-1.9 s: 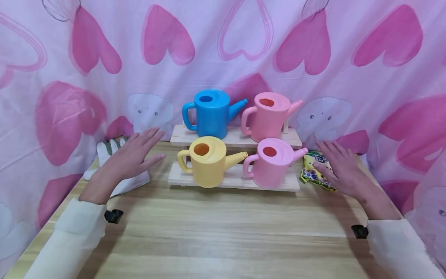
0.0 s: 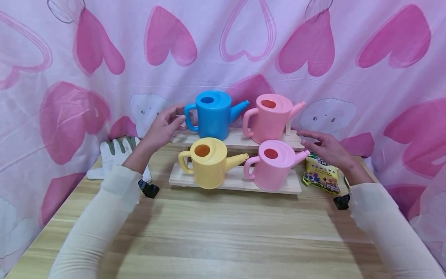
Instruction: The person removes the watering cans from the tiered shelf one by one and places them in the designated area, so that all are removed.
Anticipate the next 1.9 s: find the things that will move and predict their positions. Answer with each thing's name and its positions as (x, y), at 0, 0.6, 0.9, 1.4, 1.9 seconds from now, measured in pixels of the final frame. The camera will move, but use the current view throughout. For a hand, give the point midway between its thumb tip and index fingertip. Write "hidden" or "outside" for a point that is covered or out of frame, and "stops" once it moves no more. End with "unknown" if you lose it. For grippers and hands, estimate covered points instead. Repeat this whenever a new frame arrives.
blue watering can: (214, 115) (214, 114) (213, 114) (210, 110) (206, 98)
left hand: (187, 111) (188, 114) (188, 115) (185, 111) (179, 101)

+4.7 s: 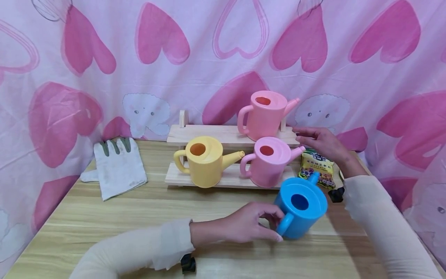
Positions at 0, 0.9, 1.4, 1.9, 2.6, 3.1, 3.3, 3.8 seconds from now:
left hand: (286, 233) (296, 236) (296, 235) (293, 229) (274, 175) (248, 127) (246, 117) (248, 112)

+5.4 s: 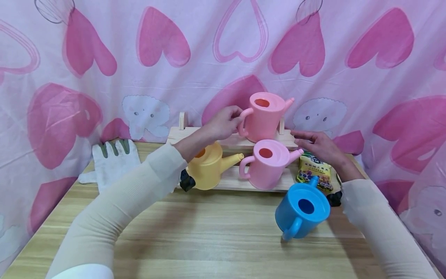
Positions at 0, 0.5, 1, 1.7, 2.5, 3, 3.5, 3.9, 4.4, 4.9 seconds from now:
salmon pink watering can: (264, 116) (262, 104) (254, 105) (239, 135) (238, 183) (242, 198) (248, 205) (252, 208) stops
left hand: (247, 119) (242, 108) (228, 110) (206, 142) (204, 193) (214, 209) (225, 217) (229, 219) stops

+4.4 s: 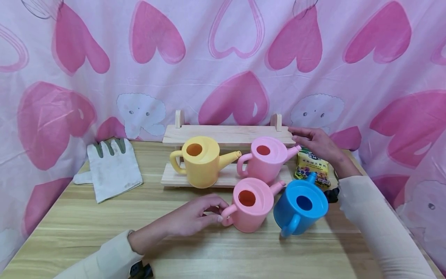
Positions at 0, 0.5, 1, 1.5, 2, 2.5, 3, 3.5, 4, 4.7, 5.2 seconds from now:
yellow watering can: (201, 162) (201, 162) (201, 162) (201, 162) (201, 162) (202, 162) (202, 162) (199, 164) (197, 170) (197, 187) (196, 194)
left hand: (229, 220) (228, 217) (209, 209) (177, 163) (171, 149) (174, 155) (174, 156) (171, 156) (167, 164) (165, 184) (164, 193)

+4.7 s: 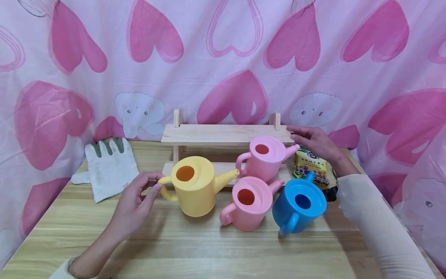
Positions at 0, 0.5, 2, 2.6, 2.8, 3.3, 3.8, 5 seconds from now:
yellow watering can: (195, 186) (194, 193) (196, 198) stops
left hand: (163, 183) (163, 193) (166, 193) (190, 162) (204, 158) (230, 156) (244, 161) (244, 161)

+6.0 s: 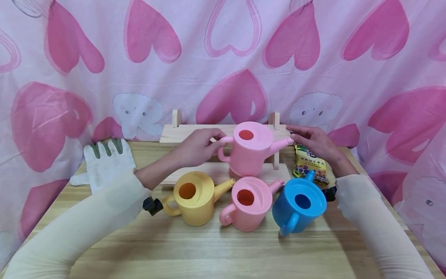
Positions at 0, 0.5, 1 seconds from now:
light pink watering can: (249, 150) (224, 144) (199, 141)
left hand: (229, 146) (199, 140) (174, 140)

